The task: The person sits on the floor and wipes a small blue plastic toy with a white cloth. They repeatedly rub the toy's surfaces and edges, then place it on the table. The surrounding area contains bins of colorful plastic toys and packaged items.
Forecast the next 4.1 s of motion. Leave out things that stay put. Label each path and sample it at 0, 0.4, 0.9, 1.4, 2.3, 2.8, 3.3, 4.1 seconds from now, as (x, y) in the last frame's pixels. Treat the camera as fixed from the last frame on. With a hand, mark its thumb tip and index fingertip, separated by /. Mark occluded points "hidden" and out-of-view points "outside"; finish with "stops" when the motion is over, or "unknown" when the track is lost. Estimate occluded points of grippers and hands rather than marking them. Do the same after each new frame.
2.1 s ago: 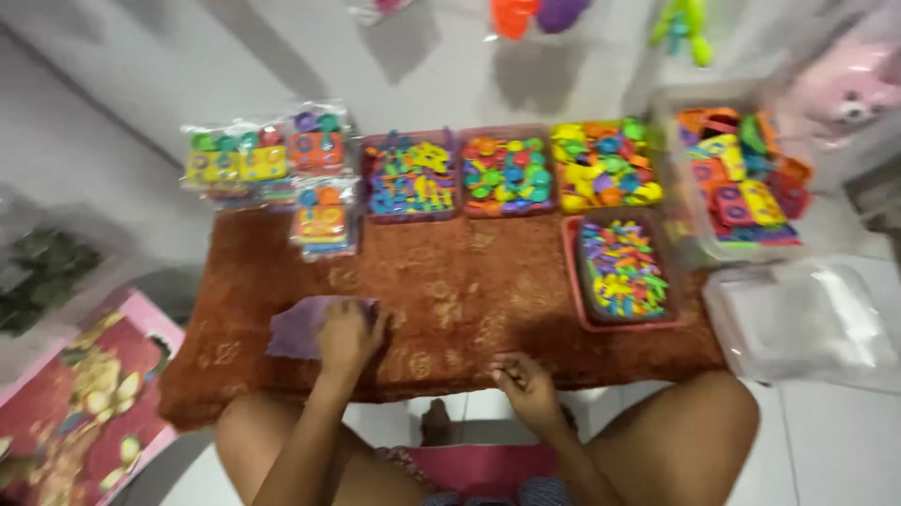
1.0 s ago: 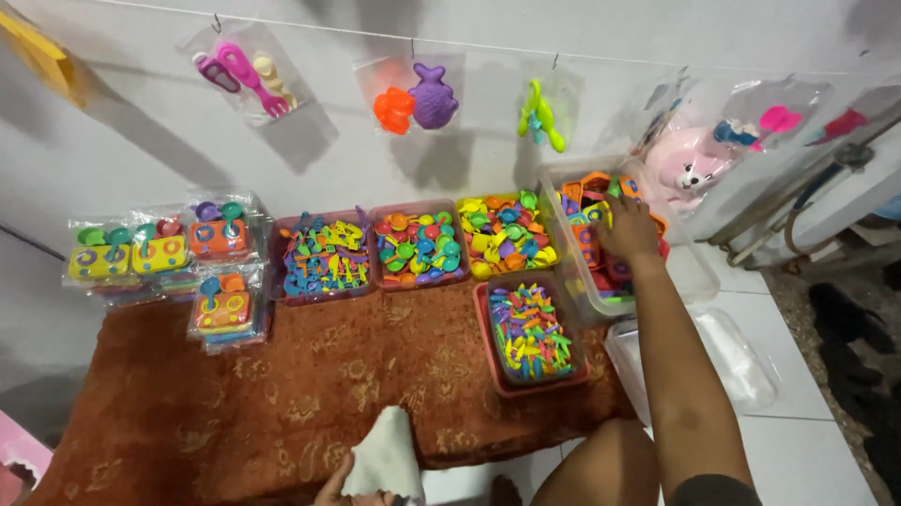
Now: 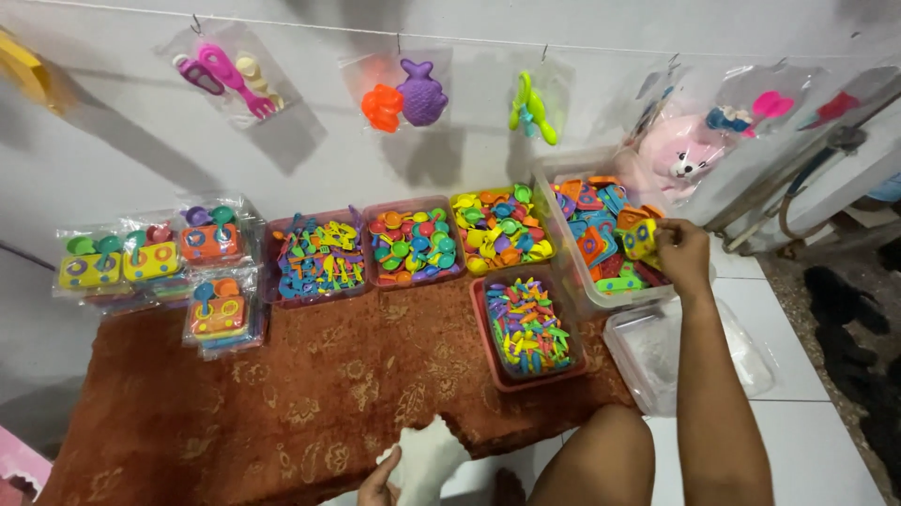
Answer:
white and purple cloth: (425, 461) (419, 449) (427, 464) (436, 463) (421, 497) (431, 480) (431, 467) (371, 481)
blue toy stove: hidden hidden hidden hidden hidden (637, 226) (446, 422) (388, 484)
yellow toy stove: (639, 239) (647, 218) (610, 228) (610, 237) stops
left hand: (399, 469)/(401, 450) (383, 442)/(410, 424) (392, 459)/(408, 450) (396, 455)/(428, 437) (384, 481)/(416, 465) (394, 475)/(430, 462) (390, 463)/(424, 453) (364, 490)/(388, 475)
right hand: (661, 236)/(657, 227) (666, 230)/(669, 221) (612, 240)/(619, 236) (630, 261)/(630, 263) (602, 240)/(597, 228) (650, 232)/(662, 229) (471, 442)/(470, 415) outside

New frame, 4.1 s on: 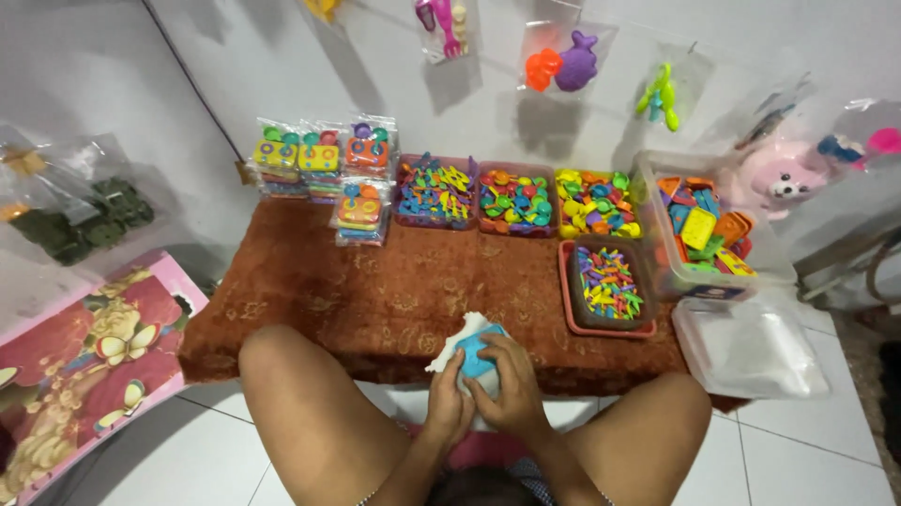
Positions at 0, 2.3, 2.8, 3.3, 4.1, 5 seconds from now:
white and purple cloth: (462, 351) (482, 344) (478, 373) (472, 382) (469, 331) (460, 315)
blue toy stove: (480, 351) (489, 369) (501, 353) (485, 367) (460, 360) (441, 345)
right hand: (470, 383)/(479, 357) (493, 370)/(496, 363) (508, 352)/(499, 344) (479, 364)/(491, 347) (464, 382)/(462, 350) (446, 346)/(453, 337)

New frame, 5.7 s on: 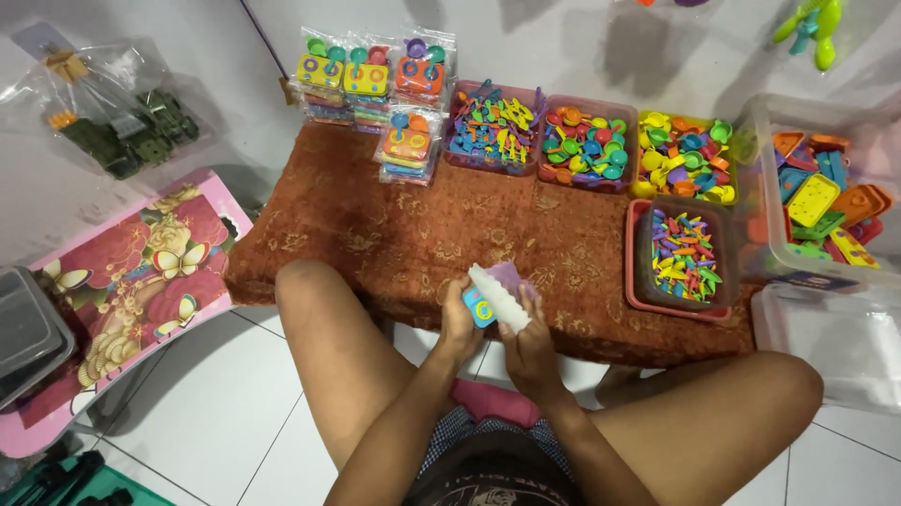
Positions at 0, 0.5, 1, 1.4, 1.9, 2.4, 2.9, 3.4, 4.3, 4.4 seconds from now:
blue toy stove: (479, 306) (479, 314) (490, 311) (481, 308) (483, 307) (478, 308) (495, 319) (478, 314) stops
left hand: (464, 271)/(485, 278) (475, 280)/(492, 290) (486, 288)/(511, 295) (474, 268)/(500, 283) (475, 273)/(493, 293) (468, 276)/(482, 288) (490, 291)/(507, 304) (478, 279)/(490, 287) (467, 278)/(495, 288) (467, 278)/(493, 288)
right hand: (502, 326)/(498, 305) (483, 334)/(496, 342) (497, 330)/(497, 303) (486, 330)/(498, 349) (492, 331)/(508, 356) (491, 329)/(503, 349) (503, 318)/(514, 345) (492, 339)/(492, 334) (501, 331)/(499, 337) (500, 332)/(497, 330)

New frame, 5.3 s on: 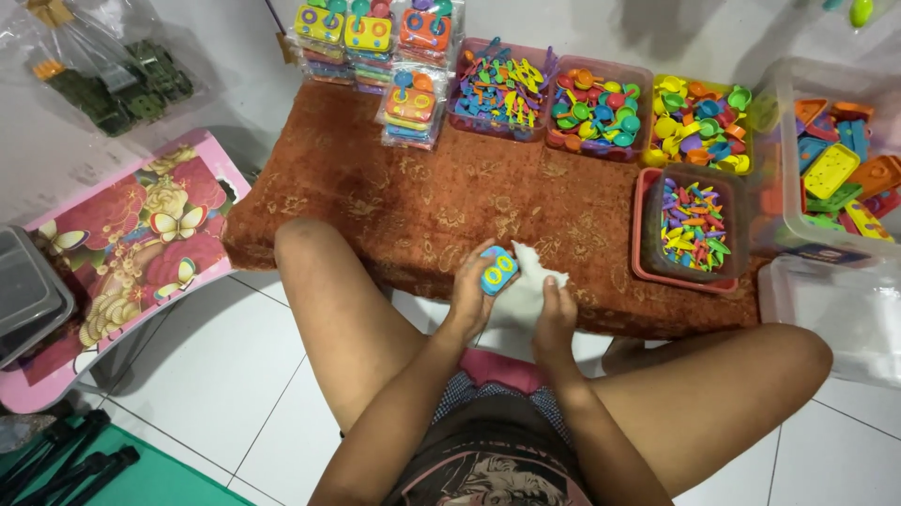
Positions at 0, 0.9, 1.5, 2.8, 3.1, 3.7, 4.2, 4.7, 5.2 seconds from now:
white and purple cloth: (529, 285) (529, 265) (529, 302) (542, 284) (543, 286) (544, 287) (525, 304) (528, 300) (522, 306)
blue toy stove: (497, 270) (506, 279) (500, 271) (520, 282) (519, 283) (520, 284) (511, 274) (513, 286) (505, 281)
left hand: (492, 257)/(490, 238) (520, 295)/(522, 262) (515, 286)/(508, 245) (526, 300)/(530, 253) (524, 304)/(533, 257) (521, 305)/(534, 261) (526, 278)/(524, 247) (502, 269)/(523, 256) (486, 259)/(509, 246)
right hand: (551, 274)/(540, 297) (525, 293)/(528, 314) (546, 293)/(532, 291) (532, 283)/(537, 274) (537, 285)/(534, 278) (539, 287)/(537, 281) (523, 303)/(519, 299) (519, 297)/(516, 290) (511, 301)/(510, 295)

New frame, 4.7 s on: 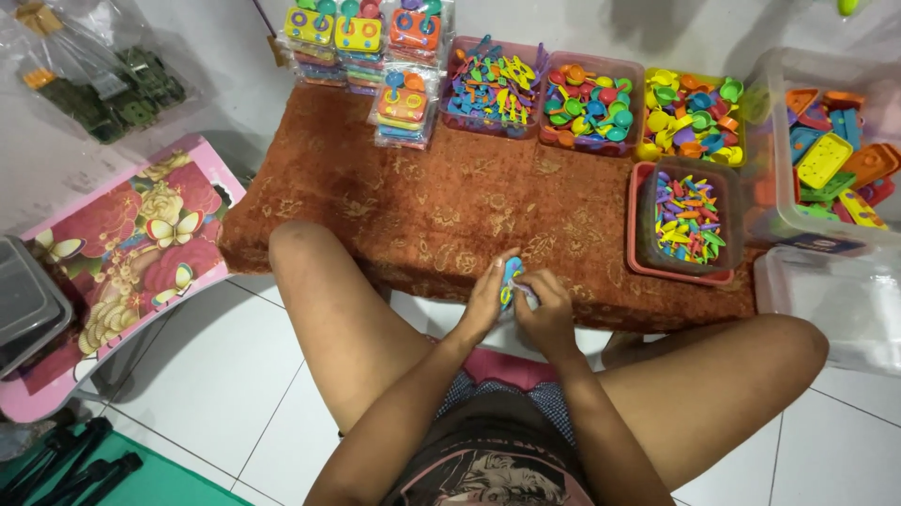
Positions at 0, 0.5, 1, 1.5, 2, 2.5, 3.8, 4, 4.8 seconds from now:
white and purple cloth: (525, 294) (519, 299) (511, 305) (516, 298) (515, 304) (526, 296) (505, 279) (496, 283) (497, 280)
blue toy stove: (510, 280) (502, 275) (495, 275) (500, 273) (497, 274) (488, 266) (487, 297) (489, 297) (496, 295)
left hand: (498, 263)/(520, 249) (482, 254)/(505, 241) (469, 248)/(499, 241) (474, 248)/(508, 243) (471, 247)/(502, 240) (507, 265)/(502, 243) (474, 248)/(503, 263) (475, 247)/(509, 263) (494, 268)/(502, 264)
right hand: (516, 291)/(513, 284) (508, 295)/(507, 289) (504, 302)/(499, 298) (498, 300)/(497, 291) (527, 275)/(531, 261) (554, 267)/(555, 271) (472, 333)/(491, 265) (478, 328)/(480, 272) (497, 302)/(495, 268)

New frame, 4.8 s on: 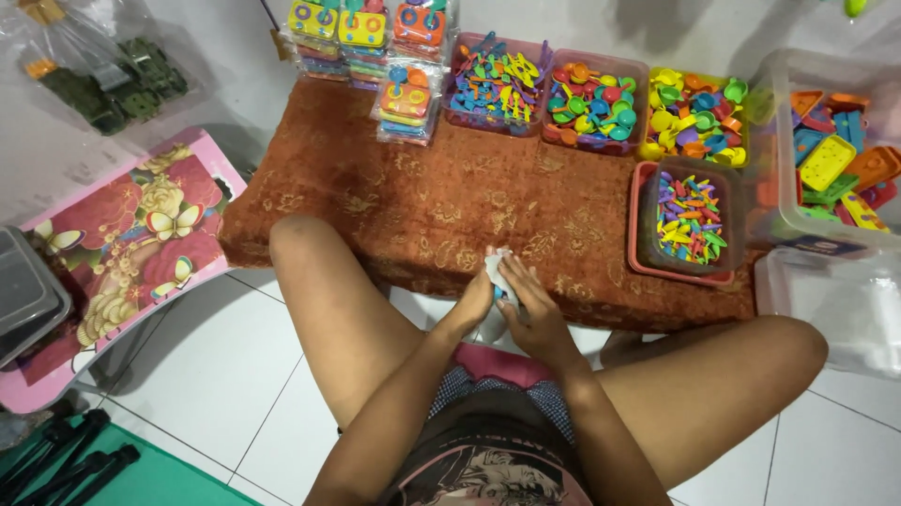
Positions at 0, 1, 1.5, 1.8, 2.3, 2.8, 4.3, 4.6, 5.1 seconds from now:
white and purple cloth: (500, 277) (490, 269) (484, 269) (496, 277) (515, 272) (537, 286) (519, 269) (537, 268) (530, 278)
blue toy stove: (498, 292) (493, 295) (491, 296) (495, 257) (494, 268) (514, 270) (500, 269) (497, 269) (503, 279)
left hand: (496, 266)/(504, 262) (501, 263)/(508, 267) (495, 264)/(494, 261) (491, 253)/(497, 257) (491, 258)/(498, 275) (522, 286)/(509, 245) (521, 274)/(496, 242) (505, 264)/(493, 264) (518, 277)/(515, 262)
right hand: (499, 300)/(497, 264) (498, 291)/(493, 260) (490, 304)/(486, 265) (504, 293)/(498, 273) (503, 288)/(521, 257) (533, 267)/(542, 271) (524, 279)/(516, 263) (560, 273)/(552, 270) (524, 282)/(552, 254)

